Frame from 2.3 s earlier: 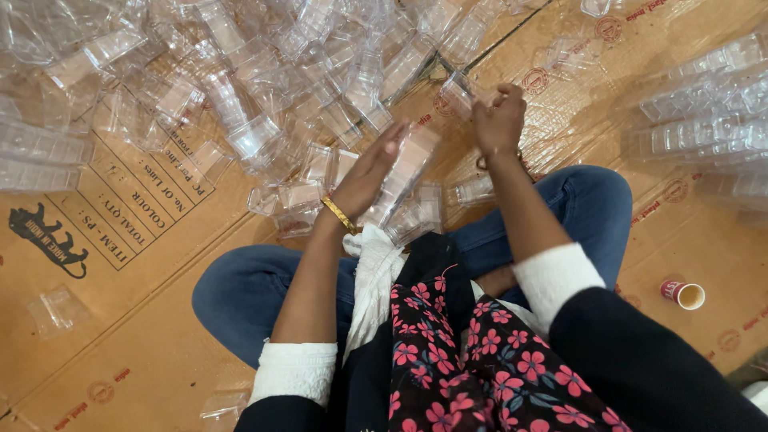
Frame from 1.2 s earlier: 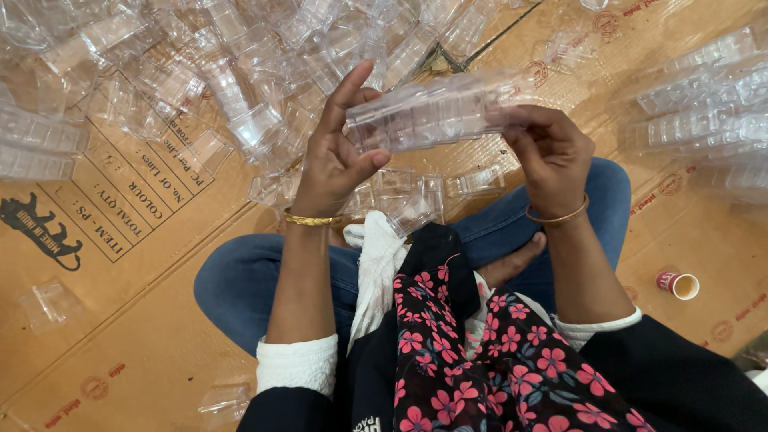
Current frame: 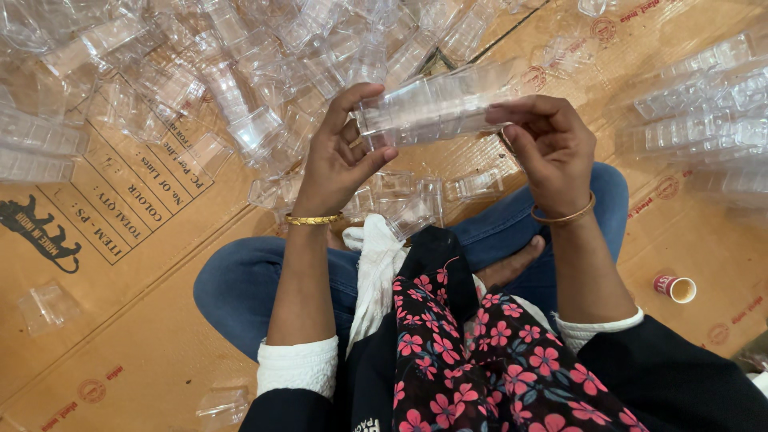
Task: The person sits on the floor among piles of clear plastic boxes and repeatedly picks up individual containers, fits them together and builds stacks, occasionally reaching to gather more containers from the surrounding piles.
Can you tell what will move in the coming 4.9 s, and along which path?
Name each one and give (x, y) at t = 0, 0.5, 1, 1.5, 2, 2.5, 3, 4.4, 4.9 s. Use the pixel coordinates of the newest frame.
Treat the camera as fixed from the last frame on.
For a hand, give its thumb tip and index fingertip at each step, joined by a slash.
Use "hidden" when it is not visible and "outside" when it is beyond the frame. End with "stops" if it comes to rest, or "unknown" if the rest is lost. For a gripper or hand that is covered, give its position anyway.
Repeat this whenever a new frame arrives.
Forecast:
stack of clear plastic boxes: (439, 104) (442, 101) (447, 100) (449, 98) (450, 97) (456, 125) (658, 111) (657, 96) (657, 96)
stack of clear plastic boxes: (241, 113) (241, 113) (241, 113) (241, 113) (241, 113) (241, 113) (241, 101) (306, 40) (387, 102)
left hand: (397, 154)/(375, 88) (385, 137)/(362, 73) (387, 142)/(377, 88) (384, 139)/(366, 79) (389, 149)/(382, 92) (437, 178)/(426, 119) (278, 141)/(241, 99) (311, 71)/outside (393, 134)/(329, 57)
right hand: (511, 127)/(516, 105) (515, 112)/(514, 88) (517, 114)/(531, 97) (508, 114)/(517, 97) (498, 127)/(540, 74) (440, 141)/(487, 96) (633, 94)/(631, 124) (488, 130)/(501, 95) (408, 180)/(427, 117)

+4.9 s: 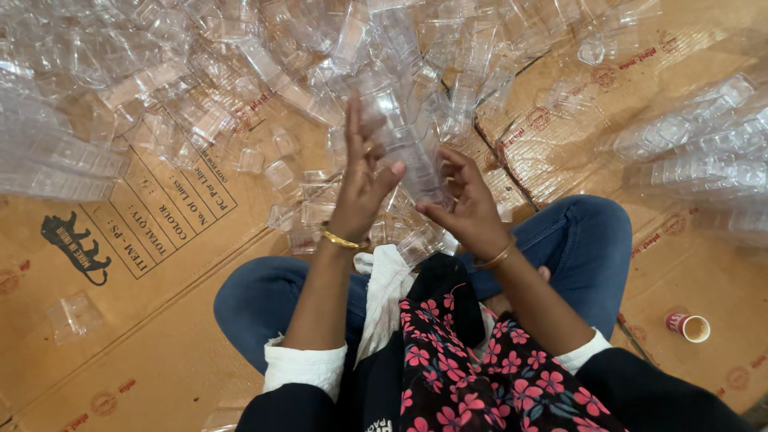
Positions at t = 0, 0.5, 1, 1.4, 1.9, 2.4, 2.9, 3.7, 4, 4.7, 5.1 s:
stack of clear plastic boxes: (400, 138) (391, 142) (408, 170) (402, 155) (415, 147) (431, 160) (441, 153) (566, 121) (568, 110) (571, 97) (496, 154)
left hand: (405, 166)/(350, 97) (384, 156)/(363, 97) (372, 143)/(400, 115) (372, 140)/(384, 107) (381, 143)/(385, 107) (413, 151)/(410, 120) (419, 156)/(413, 127) (421, 166)/(414, 134) (226, 241)/(205, 207) (198, 325)/(177, 286) (473, 212)/(440, 121)
right hand: (418, 209)/(437, 151) (423, 215)/(431, 167) (458, 189)/(456, 161) (414, 225)/(442, 144) (414, 215)/(450, 149) (462, 141)/(482, 86) (470, 122)/(483, 81) (575, 124)/(605, 107) (583, 112)/(613, 88) (573, 105)/(607, 55) (517, 161)/(516, 108)

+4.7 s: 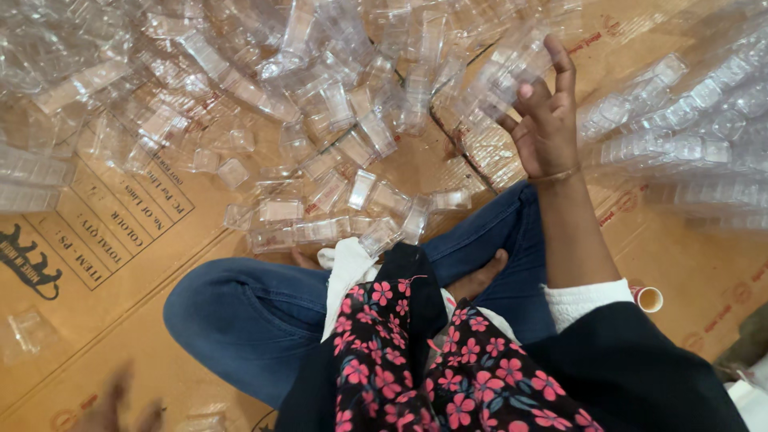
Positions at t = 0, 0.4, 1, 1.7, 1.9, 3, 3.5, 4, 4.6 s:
stack of clear plastic boxes: (506, 78) (439, 135) (400, 177) (392, 190) (389, 196) (371, 165) (364, 146) (366, 127) (342, 125)
left hand: (156, 334)/(133, 296) (428, 199)/(393, 111) (391, 162)/(393, 116) (397, 171)/(392, 122) (399, 176)/(391, 124) (346, 137)/(339, 89) (325, 124)/(309, 86) (323, 110)/(301, 76) (334, 121)/(264, 91)
right hand: (521, 89)/(551, 39) (468, 146)/(466, 94) (445, 144)/(437, 134) (457, 131)/(452, 126) (472, 120)/(471, 118) (411, 195)/(401, 156) (390, 220)/(393, 173) (385, 197)/(418, 154) (401, 190)/(416, 152)

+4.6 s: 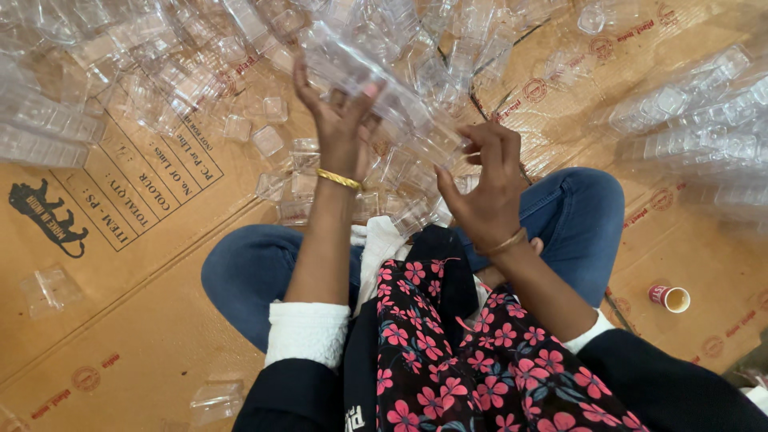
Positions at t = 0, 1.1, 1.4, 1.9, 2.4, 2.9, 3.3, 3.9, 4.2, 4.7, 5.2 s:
stack of clear plastic boxes: (382, 98) (338, 78) (356, 101) (409, 121) (403, 121) (398, 100) (398, 102) (397, 106) (393, 106) (390, 109) (380, 119)
clear plastic box: hidden (464, 57) (468, 57) (449, 37) hidden hidden hidden hidden hidden hidden hidden
left hand: (374, 94)/(301, 59) (318, 91)/(301, 43) (317, 85)/(355, 49) (385, 104)/(405, 75) (384, 105)/(373, 50) (352, 91)/(349, 65) (348, 87)/(328, 58) (359, 80)/(341, 36) (350, 81)/(334, 40) (359, 85)/(341, 36) (346, 91)/(334, 44)
right hand: (437, 170)/(459, 130) (447, 128)/(446, 120) (458, 84)/(460, 73) (466, 20)/(461, 22) (448, 108)/(435, 99) (423, 177)/(408, 152) (415, 181)/(424, 137) (413, 180)/(443, 137) (419, 179)/(440, 149) (424, 178)/(416, 162) (392, 196)/(399, 169)

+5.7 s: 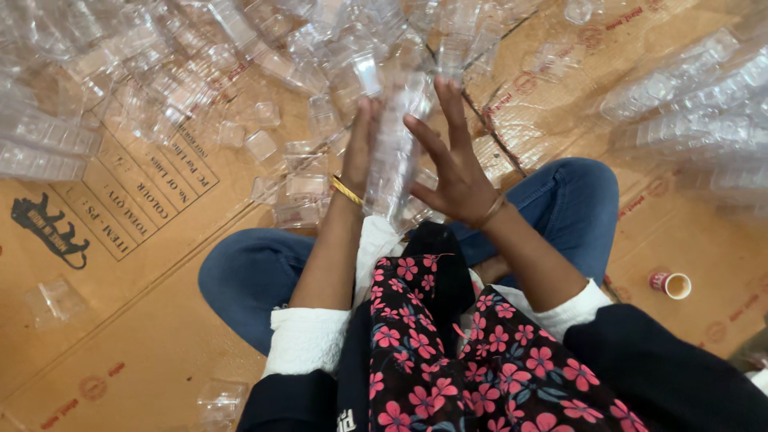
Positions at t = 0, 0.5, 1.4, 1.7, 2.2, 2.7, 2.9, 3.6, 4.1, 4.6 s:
stack of clear plastic boxes: (396, 146) (670, 197) (678, 159) stops
small clear plastic box: hidden hidden hidden hidden (611, 224) (691, 175) (666, 150) hidden hidden hidden
red paper cup of tea: (671, 284) (671, 284) (671, 284) (671, 284) (671, 284) (671, 284) (671, 284) (671, 284) (662, 290) (662, 263)
left hand: (363, 99)/(402, 91) (457, 155)/(463, 134) (530, 216)/(551, 190) (517, 212)/(538, 189) (524, 212)/(546, 191) (535, 215)/(559, 193) (537, 216)/(561, 195) (536, 217)/(559, 196) (534, 215)/(558, 193) (396, 125)/(401, 96)
right hand: (399, 183)/(404, 126) (598, 187)/(618, 179) (709, 290)/(745, 292) (743, 317)/outside (626, 251)/(653, 225) (652, 163)/(697, 167) (638, 138)/(693, 147) (591, 277)/(612, 282) (617, 268)/(654, 284) (619, 242)/(654, 254)

